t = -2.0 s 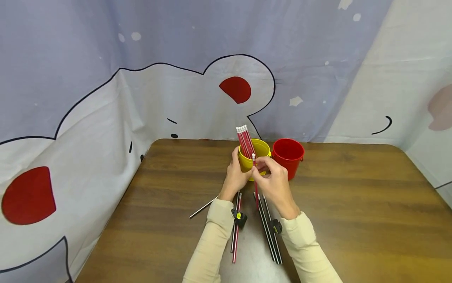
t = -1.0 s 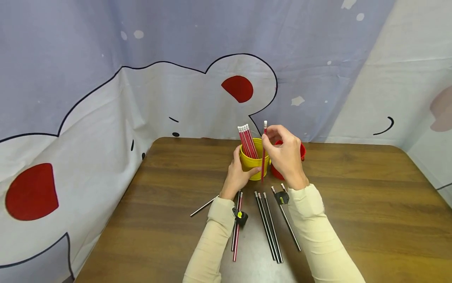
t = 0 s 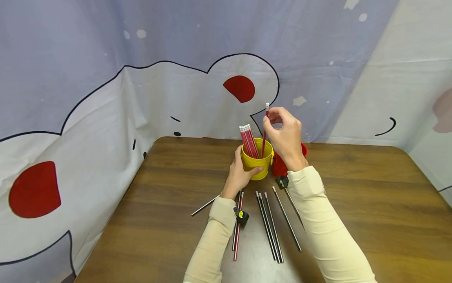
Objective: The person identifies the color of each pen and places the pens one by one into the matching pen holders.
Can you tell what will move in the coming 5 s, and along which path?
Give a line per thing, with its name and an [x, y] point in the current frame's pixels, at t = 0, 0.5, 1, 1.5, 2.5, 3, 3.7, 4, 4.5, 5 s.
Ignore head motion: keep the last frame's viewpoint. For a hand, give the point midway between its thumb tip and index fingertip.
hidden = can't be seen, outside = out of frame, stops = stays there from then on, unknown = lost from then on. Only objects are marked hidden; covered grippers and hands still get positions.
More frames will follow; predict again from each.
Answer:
red pencil with white eraser: [265, 133] [261, 143] [260, 151] [258, 151] hidden hidden hidden hidden hidden hidden
red pencil with white eraser: [239, 227] [239, 227] [239, 227] [239, 227] [239, 227] [239, 227] [243, 229] [250, 228] stops
right hand: [265, 116] [260, 129] [259, 145] [258, 150] [253, 186] [247, 200] [249, 201] stops

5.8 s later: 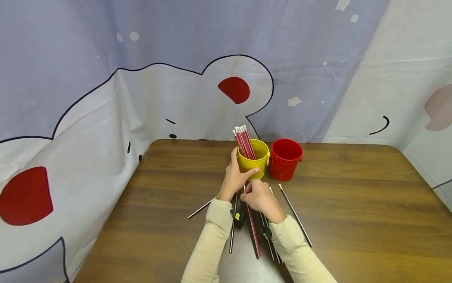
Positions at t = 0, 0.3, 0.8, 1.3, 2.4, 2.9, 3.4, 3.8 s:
red pencil with white eraser: [251, 221] [252, 221] [253, 219] [254, 209] [249, 186] [250, 184] [253, 170] [255, 151]
right hand: [245, 197] [244, 197] [247, 196] [251, 185] [249, 170] [249, 168] [254, 154] [256, 136]

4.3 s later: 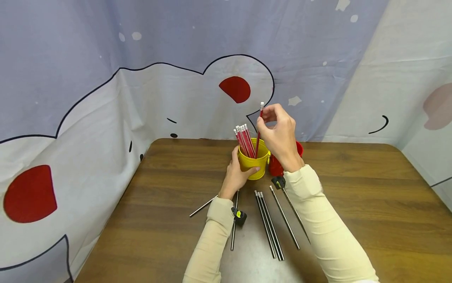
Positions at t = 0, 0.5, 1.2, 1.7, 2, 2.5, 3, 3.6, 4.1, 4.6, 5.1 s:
red pencil with white eraser: [259, 132] [258, 133] [256, 146] [254, 150] stops
red pencil with white eraser: hidden hidden hidden hidden hidden hidden [228, 199] [226, 200] [231, 208] [225, 221] [240, 205]
right hand: [261, 117] [259, 118] [255, 135] [253, 144] [253, 146] [260, 156] [249, 177] [232, 195] [239, 201] [245, 205] [257, 198]

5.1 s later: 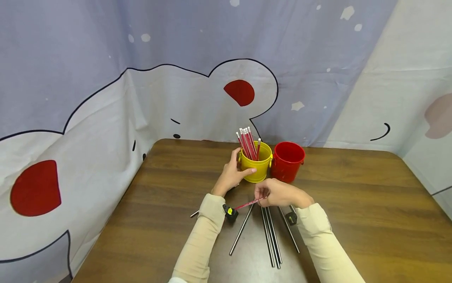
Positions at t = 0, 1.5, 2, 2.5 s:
red pencil with white eraser: [242, 207] [271, 173] [270, 174] [271, 165]
right hand: [259, 201] [270, 167] [267, 167] [269, 156]

